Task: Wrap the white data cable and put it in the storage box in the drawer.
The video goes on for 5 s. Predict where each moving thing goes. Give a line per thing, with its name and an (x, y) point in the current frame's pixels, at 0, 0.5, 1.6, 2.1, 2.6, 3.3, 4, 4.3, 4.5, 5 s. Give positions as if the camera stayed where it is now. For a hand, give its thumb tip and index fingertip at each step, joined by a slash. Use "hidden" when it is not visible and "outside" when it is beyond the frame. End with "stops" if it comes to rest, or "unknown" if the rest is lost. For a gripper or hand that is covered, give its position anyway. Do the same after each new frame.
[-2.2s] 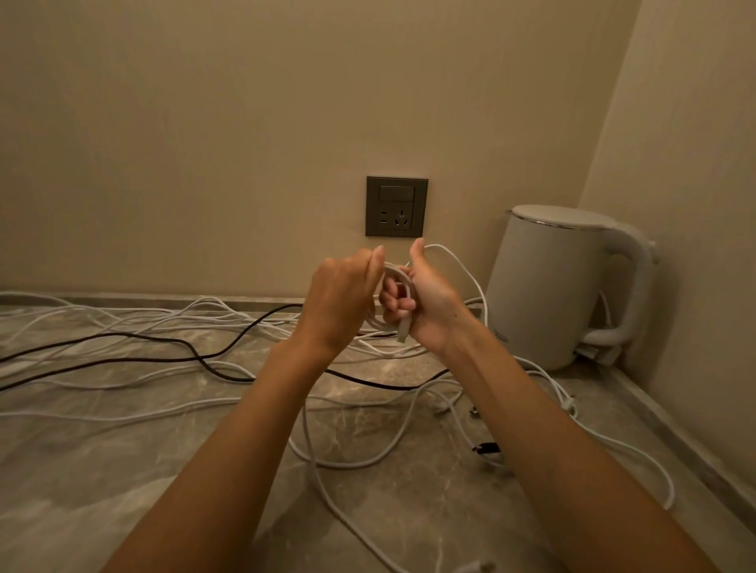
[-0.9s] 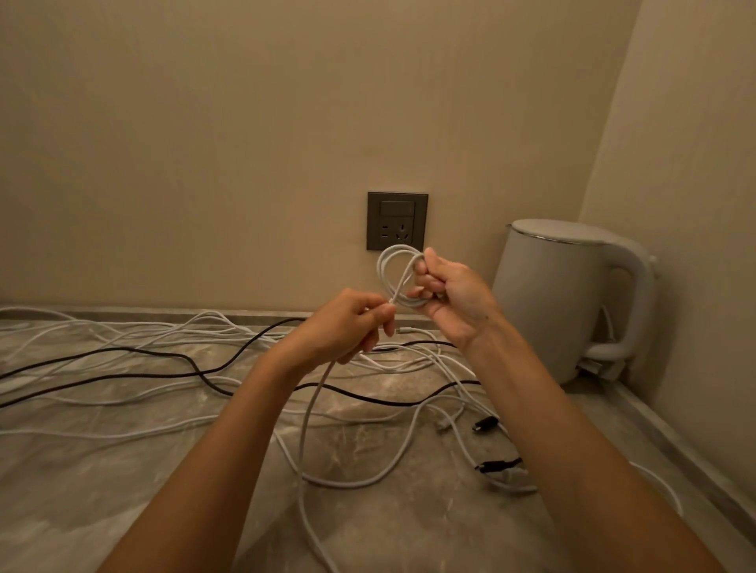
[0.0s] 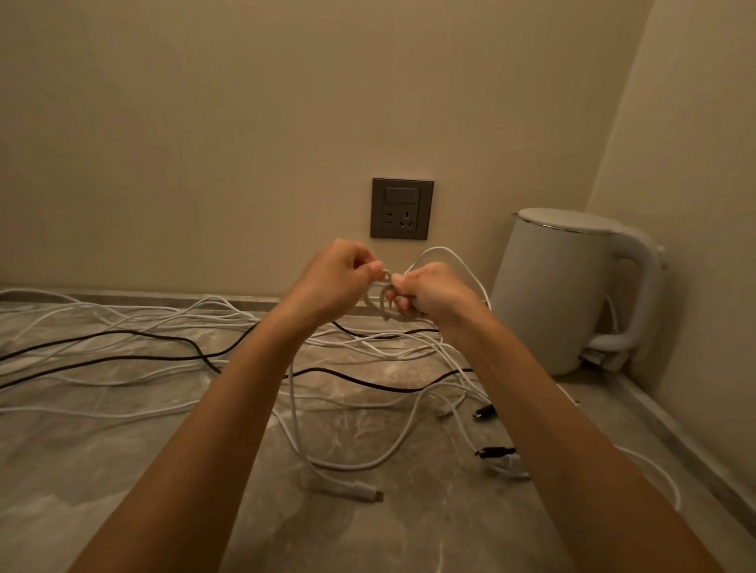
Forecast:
white data cable: (386, 298) (424, 249) (416, 334) (427, 261) (426, 237) (425, 264) (410, 270) (409, 271) (405, 271) (415, 278)
left hand: (381, 258)/(388, 269) (404, 273)/(414, 289) (395, 292)/(392, 302) (414, 261)/(431, 276) (403, 277)/(417, 288) (426, 263)/(419, 260) (398, 274)/(398, 254) (393, 296)/(404, 279) (395, 296)/(400, 293) (415, 265)/(403, 270)
right hand: (391, 277)/(382, 294) (445, 236)/(436, 238) (407, 308)/(420, 328) (435, 235)/(424, 266) (445, 222)/(434, 224) (401, 264)/(392, 267) (415, 240)/(389, 262) (414, 241)/(396, 268) (412, 241)/(392, 266) (413, 245)/(388, 261)

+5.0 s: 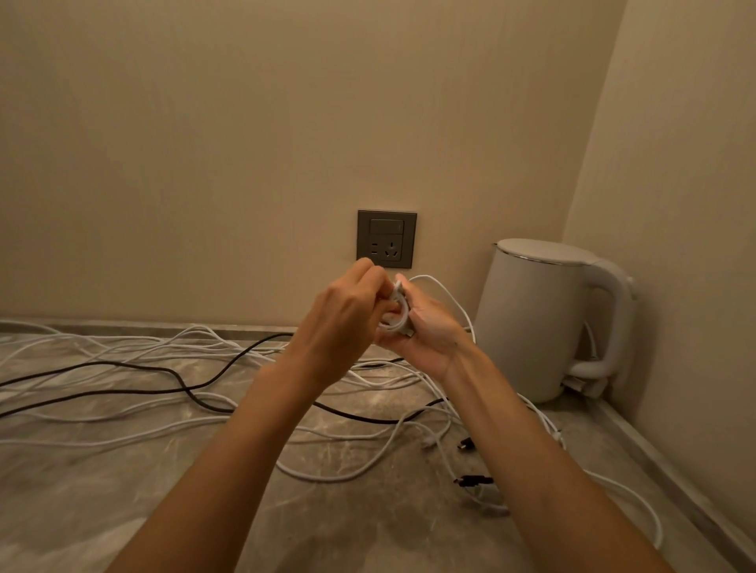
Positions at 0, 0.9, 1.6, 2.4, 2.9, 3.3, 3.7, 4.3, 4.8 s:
white data cable: (397, 310) (382, 324) (387, 310) (389, 295) (376, 305) (371, 324) (329, 333) outside hidden
left hand: (396, 298)/(385, 302) (368, 328)/(370, 318) (351, 302)/(358, 299) (338, 280)/(352, 294) (364, 294)/(360, 317) (351, 323)/(353, 302) (303, 332)/(304, 320) outside unknown
right hand: (395, 277)/(371, 293) (376, 286)/(359, 311) (394, 284)/(374, 309) (399, 266)/(370, 296) (386, 274)/(376, 293) (371, 286)/(367, 314) (331, 318)/(324, 326) outside unknown

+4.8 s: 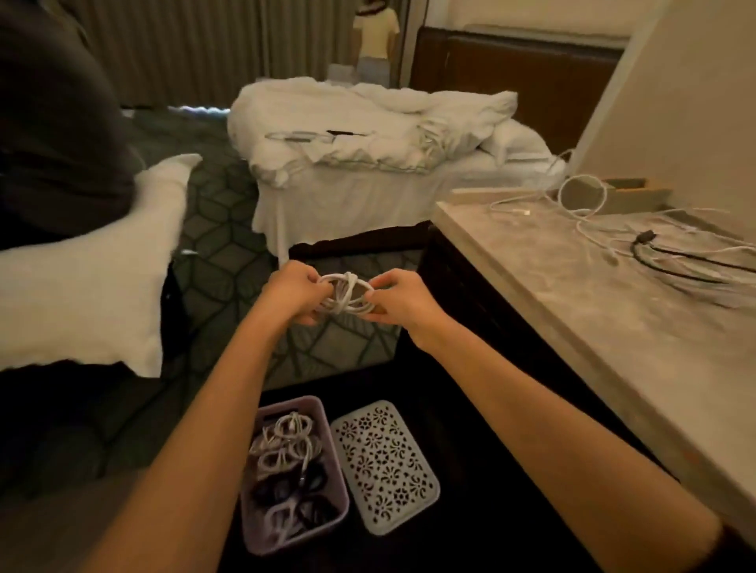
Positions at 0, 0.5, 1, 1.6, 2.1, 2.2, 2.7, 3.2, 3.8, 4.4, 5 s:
white data cable: (346, 294) (278, 402) (282, 447) (275, 459) (272, 452) (272, 452) hidden hidden hidden hidden hidden
left hand: (322, 293)/(323, 304) (268, 404)/(264, 415) (261, 457)/(262, 469) (254, 450)/(253, 447) (279, 404)/(267, 404) (297, 380)/(285, 385) (473, 251)/(478, 264) outside outside outside unknown
right hand: (357, 300)/(361, 291) (302, 403)/(299, 398) (306, 452)/(293, 447) (297, 463)/(289, 456) (319, 421)/(311, 425) (330, 401)/(321, 406) (544, 264)/(530, 252) outside outside outside unknown

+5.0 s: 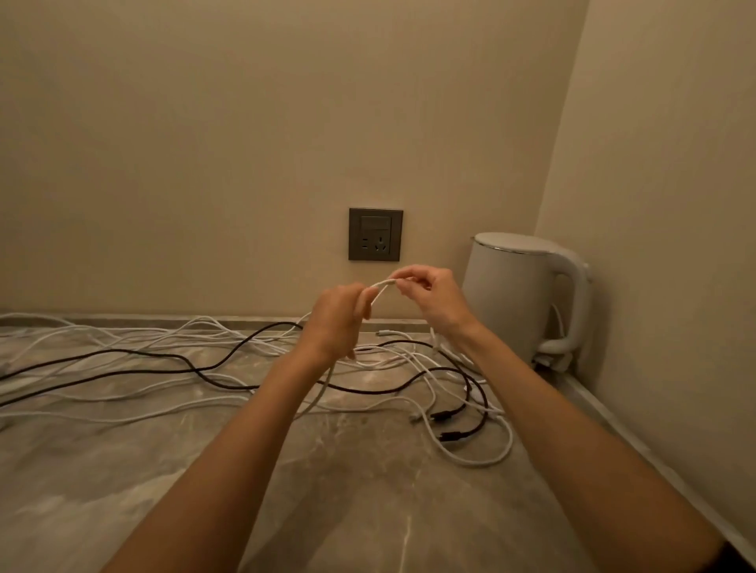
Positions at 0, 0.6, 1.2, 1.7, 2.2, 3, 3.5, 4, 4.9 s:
white data cable: (318, 397) (323, 396) (407, 334) (384, 331) (399, 303) (406, 319) (387, 329) (410, 300) (411, 306)
left hand: (373, 282)/(373, 308) (369, 308)/(375, 313) (395, 357)/(397, 372) (377, 296)/(372, 315) (375, 303)/(373, 326) (397, 341)/(391, 357) (373, 287)/(369, 302) (377, 313)/(387, 327) (405, 341)/(399, 357)
right hand: (393, 280)/(385, 285) (400, 271)/(397, 322) (426, 267)/(400, 309) (391, 280)/(379, 355) (422, 260)/(420, 319) (423, 266)/(393, 329) (395, 272)/(387, 342) (435, 259)/(412, 302) (424, 260)/(391, 314)

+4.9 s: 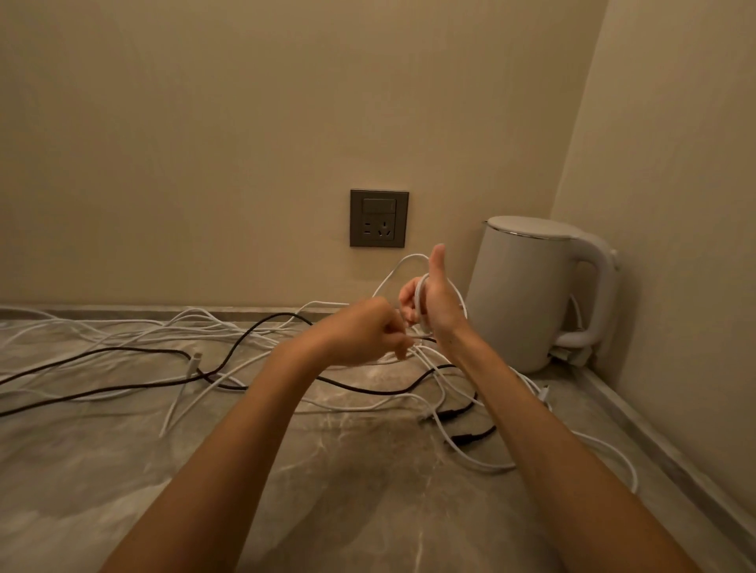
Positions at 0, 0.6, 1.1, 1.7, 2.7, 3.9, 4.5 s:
white data cable: (419, 298) (405, 319) (413, 292) (386, 296) (344, 307) (396, 275) (365, 325)
left hand: (414, 336)/(407, 354) (389, 286)/(383, 297) (391, 277)/(403, 318) (355, 263)/(371, 303) (331, 251)/(331, 291) (382, 311)/(387, 326) (355, 277)/(356, 296)
right hand: (435, 247)/(398, 306) (412, 254)/(408, 335) (433, 247)/(429, 312) (415, 258)/(404, 308) (361, 279)/(360, 300) (419, 252)/(416, 265) (371, 300)/(381, 316)

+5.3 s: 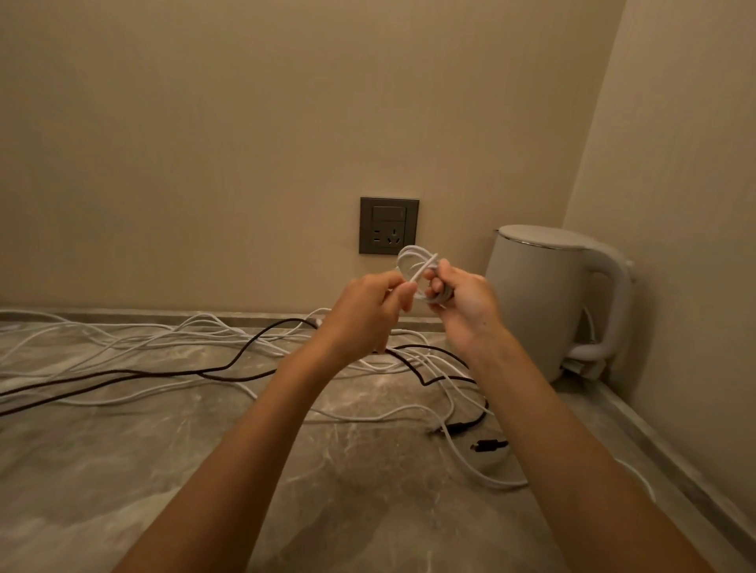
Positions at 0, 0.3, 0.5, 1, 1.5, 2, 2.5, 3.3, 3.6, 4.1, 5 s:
white data cable: (421, 272) (428, 263) (422, 267) (418, 265) (396, 359) (405, 376) (403, 318) (400, 307) (400, 305) (406, 305) (397, 317)
left hand: (412, 280)/(410, 306) (407, 285)/(400, 314) (408, 297)/(399, 323) (410, 303)/(401, 327) (384, 360)/(398, 360) (387, 350)/(392, 361) (394, 307)/(396, 323) (397, 316)/(402, 306) (394, 306)/(396, 293) (398, 294)/(396, 293) (393, 305)/(388, 311)
right hand: (433, 264)/(420, 268) (452, 252)/(445, 258) (449, 253)/(445, 263) (443, 248)/(438, 257) (384, 325)/(391, 345) (393, 352)/(407, 370) (406, 303)/(408, 323) (400, 288)/(395, 300) (397, 288)/(391, 298) (397, 286)/(395, 295) (392, 298)/(394, 318)

